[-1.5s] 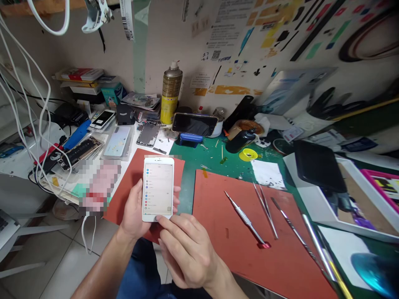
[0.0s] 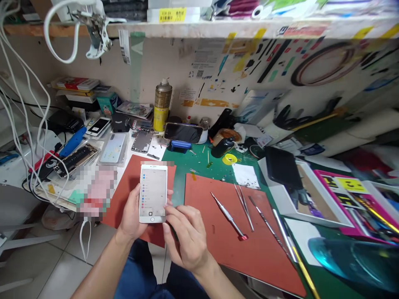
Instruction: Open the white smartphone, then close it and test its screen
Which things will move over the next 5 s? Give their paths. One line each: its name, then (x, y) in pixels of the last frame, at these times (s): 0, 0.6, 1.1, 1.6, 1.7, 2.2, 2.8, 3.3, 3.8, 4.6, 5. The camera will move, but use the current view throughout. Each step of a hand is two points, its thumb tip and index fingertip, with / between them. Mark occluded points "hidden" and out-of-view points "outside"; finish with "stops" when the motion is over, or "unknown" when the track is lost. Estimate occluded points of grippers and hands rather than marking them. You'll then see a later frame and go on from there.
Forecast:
white smartphone: (153, 194) (150, 192) (149, 191) (150, 192) (150, 193) (150, 190) (152, 198) (152, 222) (153, 225) (158, 231) (166, 233)
left hand: (142, 184)/(165, 185) (139, 182)/(160, 180) (138, 182)/(158, 180) (138, 182)/(161, 183) (138, 182)/(161, 182) (139, 182)/(159, 182) (138, 188)/(158, 181) (130, 183)/(151, 174) (130, 187)/(151, 178) (133, 190)/(151, 180) (134, 187)/(153, 184)
right hand: (168, 227)/(163, 219) (157, 240)/(151, 229) (160, 224)/(156, 212) (157, 244)/(151, 235) (161, 247)/(154, 239) (147, 222)/(145, 209) (146, 231)/(166, 210) (152, 264)/(172, 240) (153, 269)/(172, 244) (161, 278)/(177, 251) (185, 274)/(187, 249)

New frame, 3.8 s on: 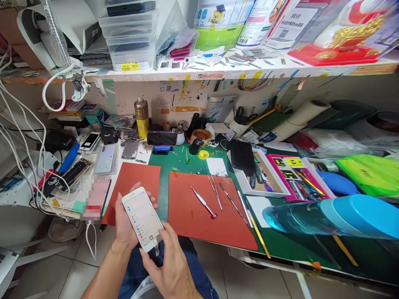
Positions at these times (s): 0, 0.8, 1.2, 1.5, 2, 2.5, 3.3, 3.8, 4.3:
white smartphone: (143, 218) (147, 222) (151, 221) (152, 223) (152, 223) (150, 234) (143, 204) stops
left hand: (123, 193)/(139, 183) (125, 195)/(139, 185) (126, 192)/(141, 187) (129, 193)/(146, 193) (128, 192)/(145, 193) (125, 197)/(144, 190) (130, 183)/(134, 181) (125, 199)/(137, 187) (128, 199)/(139, 186)
right hand: (147, 250)/(159, 229) (152, 254)/(161, 233) (164, 245)/(165, 229) (171, 235)/(162, 224) (170, 232)/(162, 224) (176, 262)/(164, 247) (157, 224)/(148, 217) (155, 223)/(147, 215) (153, 219)/(155, 204)

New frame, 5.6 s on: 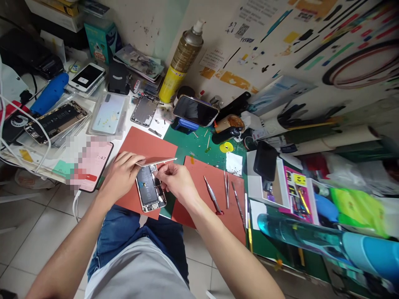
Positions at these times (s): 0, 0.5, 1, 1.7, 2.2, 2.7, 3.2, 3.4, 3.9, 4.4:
right hand: (154, 172)/(160, 177) (158, 184)/(164, 190) (159, 185)/(164, 190) (144, 180)/(154, 183) (147, 170)/(157, 176) (148, 170)/(157, 175) (144, 185)/(152, 188) (148, 190)/(158, 196) (155, 163)/(158, 169) (155, 163)/(158, 167)

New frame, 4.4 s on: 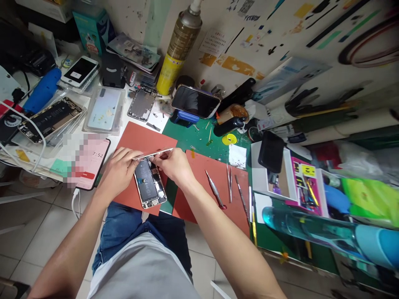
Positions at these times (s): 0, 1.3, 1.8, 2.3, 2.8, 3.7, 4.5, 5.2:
right hand: (153, 158)/(156, 163) (166, 191)/(168, 199) (158, 198)/(165, 199) (162, 198)/(167, 198) (160, 198)/(167, 192) (210, 210)/(211, 208) (206, 208)/(209, 203) (185, 200)/(189, 186)

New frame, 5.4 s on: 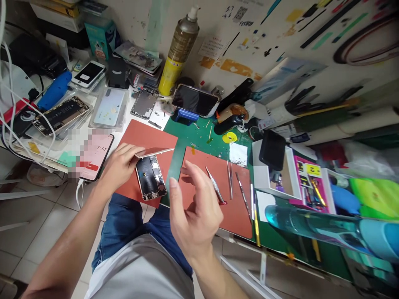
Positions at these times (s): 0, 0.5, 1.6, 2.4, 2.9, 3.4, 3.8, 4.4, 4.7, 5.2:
white smartphone: (150, 175) (150, 175) (152, 164) (152, 165) (155, 169) (154, 168) (153, 168) (150, 174) (149, 175) (154, 186)
left hand: (140, 155)/(148, 152) (140, 154)/(147, 151) (138, 156)/(149, 146) (134, 156)/(149, 147) (135, 161)/(149, 150) (134, 158)/(147, 151) (130, 160)/(147, 152) (129, 160)/(146, 149) (125, 158)/(138, 148) (132, 156)/(148, 155)
right hand: (179, 185)/(185, 165) (194, 186)/(195, 164) (198, 205)/(195, 207) (197, 197)/(193, 200) (169, 199)/(173, 194) (147, 187)/(165, 172) (148, 187)/(163, 175) (147, 201)/(157, 189) (144, 199)/(153, 186) (152, 210)/(164, 195)

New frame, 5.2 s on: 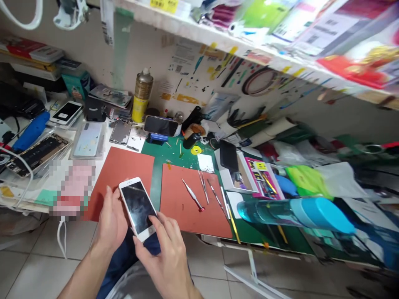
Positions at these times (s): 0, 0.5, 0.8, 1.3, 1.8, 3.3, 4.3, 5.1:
white smartphone: (139, 209) (156, 230) (157, 236) (156, 228) (158, 230) (173, 244) (163, 246) (140, 209)
left hand: (115, 185)/(130, 180) (130, 205)/(145, 193) (154, 215)/(146, 205) (147, 216)/(134, 195) (155, 220)/(131, 191) (170, 258)/(176, 242) (163, 242)/(175, 229) (121, 182)/(135, 168)
right hand: (140, 235)/(149, 216) (157, 262)/(174, 242) (161, 260)/(181, 250) (185, 255)/(178, 247) (187, 254)/(182, 250) (179, 241)/(179, 239) (170, 226)/(171, 221) (146, 240)/(144, 241)

